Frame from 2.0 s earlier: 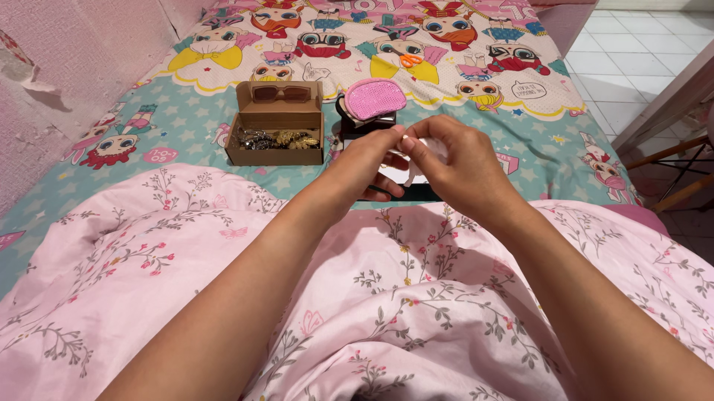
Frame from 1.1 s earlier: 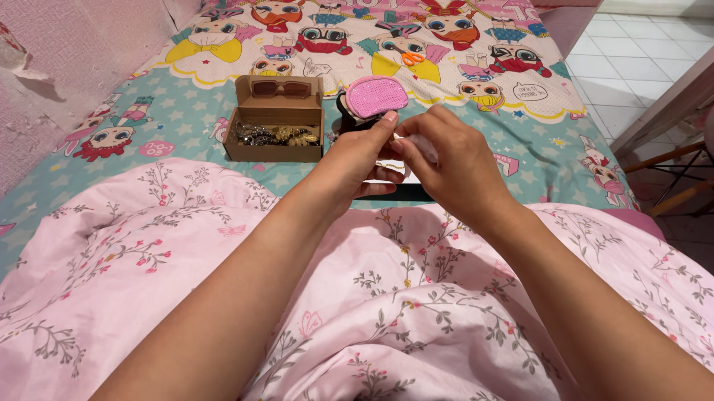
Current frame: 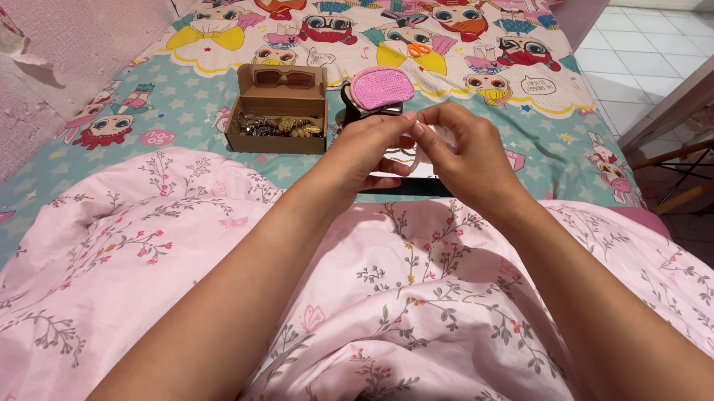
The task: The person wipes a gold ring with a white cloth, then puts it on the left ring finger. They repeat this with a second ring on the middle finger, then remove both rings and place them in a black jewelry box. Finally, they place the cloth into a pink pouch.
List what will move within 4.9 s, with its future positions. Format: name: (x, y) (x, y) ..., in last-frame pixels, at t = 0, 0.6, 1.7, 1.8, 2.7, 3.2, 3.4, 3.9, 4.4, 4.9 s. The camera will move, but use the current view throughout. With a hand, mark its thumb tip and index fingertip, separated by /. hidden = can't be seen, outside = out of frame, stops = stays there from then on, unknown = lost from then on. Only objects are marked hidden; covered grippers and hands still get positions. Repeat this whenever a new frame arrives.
white cloth: (437, 138) (435, 141) (427, 146) (427, 148) (439, 127) (444, 134) (439, 136) (437, 134) (441, 129) (445, 128)
left hand: (407, 113)/(414, 133) (399, 111)/(410, 136) (396, 113)/(407, 144) (398, 115)/(411, 146) (399, 123)/(406, 131) (404, 133)/(409, 128) (408, 141)/(411, 129) (409, 140)/(413, 129) (411, 141)/(405, 107) (411, 138)/(406, 96)
right hand: (414, 128)/(418, 127) (410, 132)/(414, 125) (407, 141)/(413, 129) (406, 139)/(412, 130) (430, 118)/(424, 112) (421, 129)/(422, 118) (417, 134)/(416, 123) (414, 131)/(413, 119) (425, 125)/(422, 121) (417, 130)/(422, 124)

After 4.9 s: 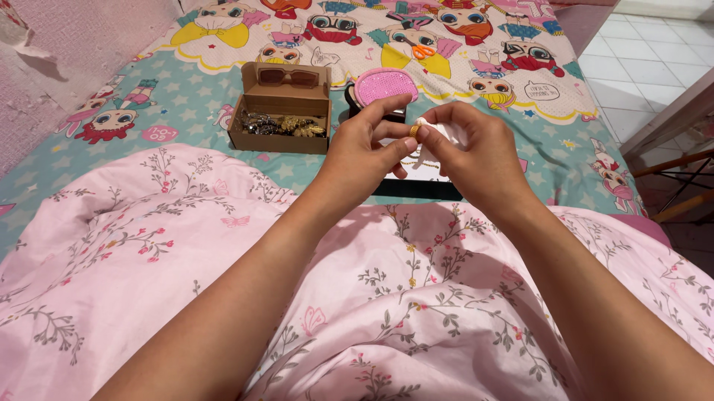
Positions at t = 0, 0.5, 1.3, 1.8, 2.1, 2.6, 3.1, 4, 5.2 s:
gold ring: (414, 130) (389, 209) (389, 209) (393, 184) (395, 166) (401, 130) (417, 125) (420, 131) hidden
white cloth: (448, 133) (437, 169) (432, 216) (428, 216) (428, 220) (447, 154) (444, 139) (441, 134) (432, 137)
left hand: (414, 141)/(410, 99) (392, 160)/(393, 147) (377, 210)/(379, 200) (370, 208)/(375, 203) (379, 217)/(373, 215) (397, 134)/(402, 139) (413, 133)/(414, 134) (415, 137)/(418, 133) (397, 129)/(406, 138)
right hand: (421, 134)/(426, 128) (424, 157)/(430, 155) (417, 216)/(423, 219) (415, 217)/(421, 217) (417, 221)/(423, 222) (437, 150)/(435, 144) (434, 124)/(433, 121) (428, 117)/(425, 120) (413, 128)/(418, 123)

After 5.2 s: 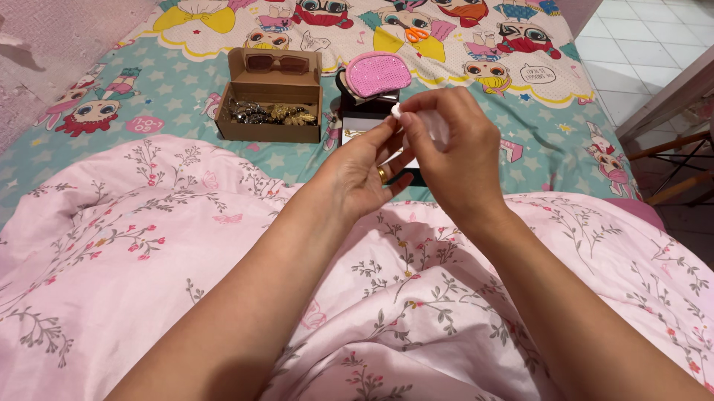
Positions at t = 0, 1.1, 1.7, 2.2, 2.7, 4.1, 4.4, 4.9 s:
gold ring: hidden hidden (390, 114) (387, 96) (394, 116) (443, 74) (436, 76) (412, 100)
white cloth: (426, 125) (419, 131) (432, 126) (431, 138) (430, 129) (457, 115) (457, 114) (447, 122)
left hand: (391, 117)/(400, 126) (392, 115)/(400, 124) (391, 119)/(401, 125) (380, 105)/(393, 109) (391, 114)/(385, 112) (386, 156)/(406, 77) (356, 173)/(414, 124) (366, 187)/(412, 154)
right hand: (407, 116)/(412, 110) (400, 123)/(403, 116) (416, 120)/(420, 113) (412, 126)/(417, 118) (410, 115)/(412, 108) (445, 87)/(436, 81) (438, 87)/(426, 81) (416, 112)/(404, 105)

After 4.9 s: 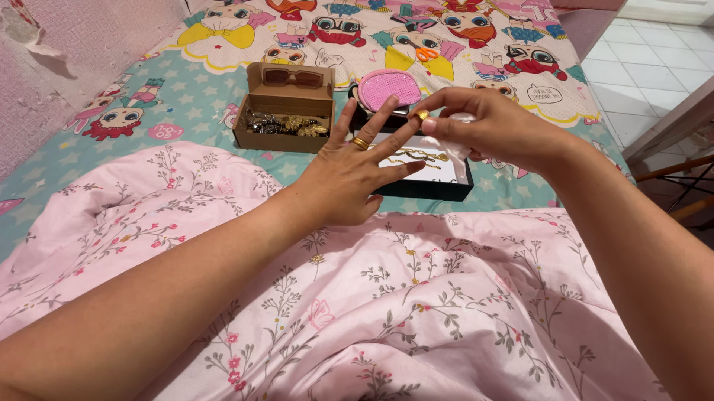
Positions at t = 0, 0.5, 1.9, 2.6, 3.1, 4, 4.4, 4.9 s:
gold ring: (422, 115) (405, 134) (388, 142) (353, 149) (347, 169) (339, 147) (335, 138) (334, 146)
white cloth: (455, 136) (439, 155) (426, 163) hidden hidden hidden hidden (420, 113)
left hand: (376, 197)/(421, 166) (388, 175)/(421, 156) (387, 171)/(430, 136) (386, 183)/(392, 111) (382, 204)/(374, 135) (350, 169)/(370, 123) (363, 152)/(358, 105) (368, 151)/(345, 111)
right hand: (425, 126)/(414, 119) (413, 146)/(409, 142) (398, 154)/(394, 151) (433, 181)/(389, 131) (451, 192)/(418, 132) (465, 187)/(445, 175) (456, 180)/(436, 177) (407, 78)/(399, 103)

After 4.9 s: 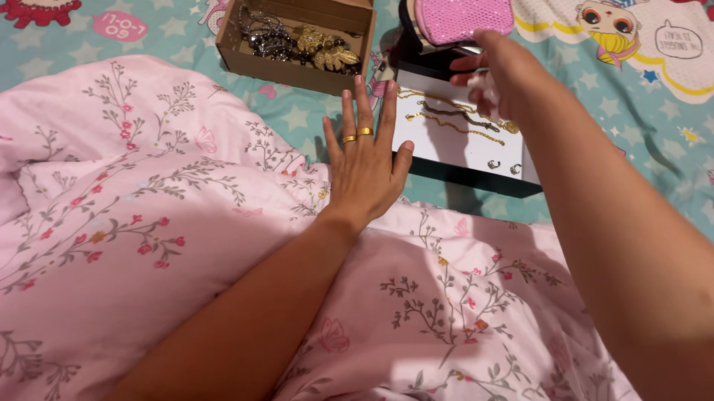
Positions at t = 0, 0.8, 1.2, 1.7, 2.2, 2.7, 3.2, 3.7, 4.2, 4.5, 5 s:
white cloth: (483, 89) (475, 73) hidden hidden hidden hidden (536, 74) (590, 123) (553, 145) (535, 149) (607, 144)
pink sequined pouch: (464, 13) (464, 13) (464, 13) (464, 13) (464, 13) (458, 10) (468, 19) (479, 144) (519, 156) (530, 163) (529, 163)
left hand: (408, 144)/(389, 85) (410, 149)/(394, 90) (412, 154)/(397, 93) (408, 160)/(399, 98) (409, 160)/(399, 97) (410, 162)/(402, 96) (427, 108)/(347, 39) (449, 114)/(464, 122) (477, 116)/(506, 128) (493, 113)/(528, 125) (503, 119)/(532, 128)
right hand: (479, 34)/(456, 67) (473, 31)/(462, 47) (503, 94)/(498, 98) (473, 146)/(475, 139) (446, 129)/(452, 122) (494, 13)/(510, 37) (521, 26)/(521, 31) (633, 56)/(628, 9) (555, 147)/(561, 115) (529, 161)/(541, 138) (566, 138)/(593, 113)

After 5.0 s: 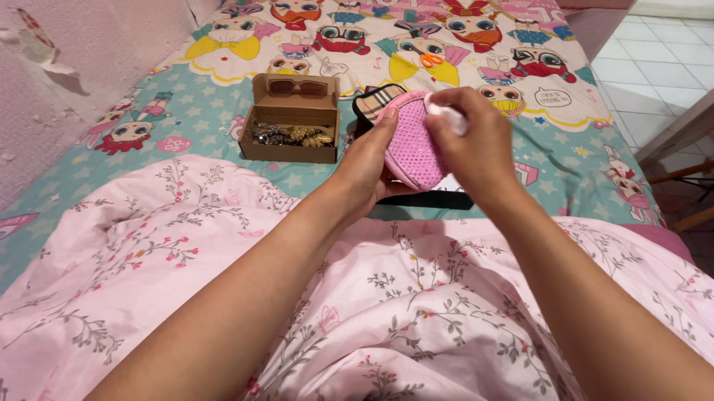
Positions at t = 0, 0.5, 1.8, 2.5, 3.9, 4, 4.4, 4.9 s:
white cloth: (446, 114) (454, 107) (433, 140) (478, 158) (396, 144) (397, 143) (397, 142) (478, 88)
pink sequined pouch: (417, 140) (424, 136) (400, 131) (402, 131) (405, 128) (404, 127) (409, 130) (391, 118)
left hand: (388, 112)/(419, 120) (395, 103)/(424, 110) (363, 103)/(398, 108) (353, 96)/(386, 97) (361, 76)/(414, 87) (355, 73)/(412, 82) (360, 76)/(418, 88) (334, 62)/(399, 71)
right hand: (422, 115)/(432, 97) (435, 106)/(443, 93) (414, 138)/(419, 129) (475, 117)/(458, 119) (394, 150)/(395, 130) (389, 153)/(391, 138) (394, 144)/(398, 130) (466, 91)/(475, 74)

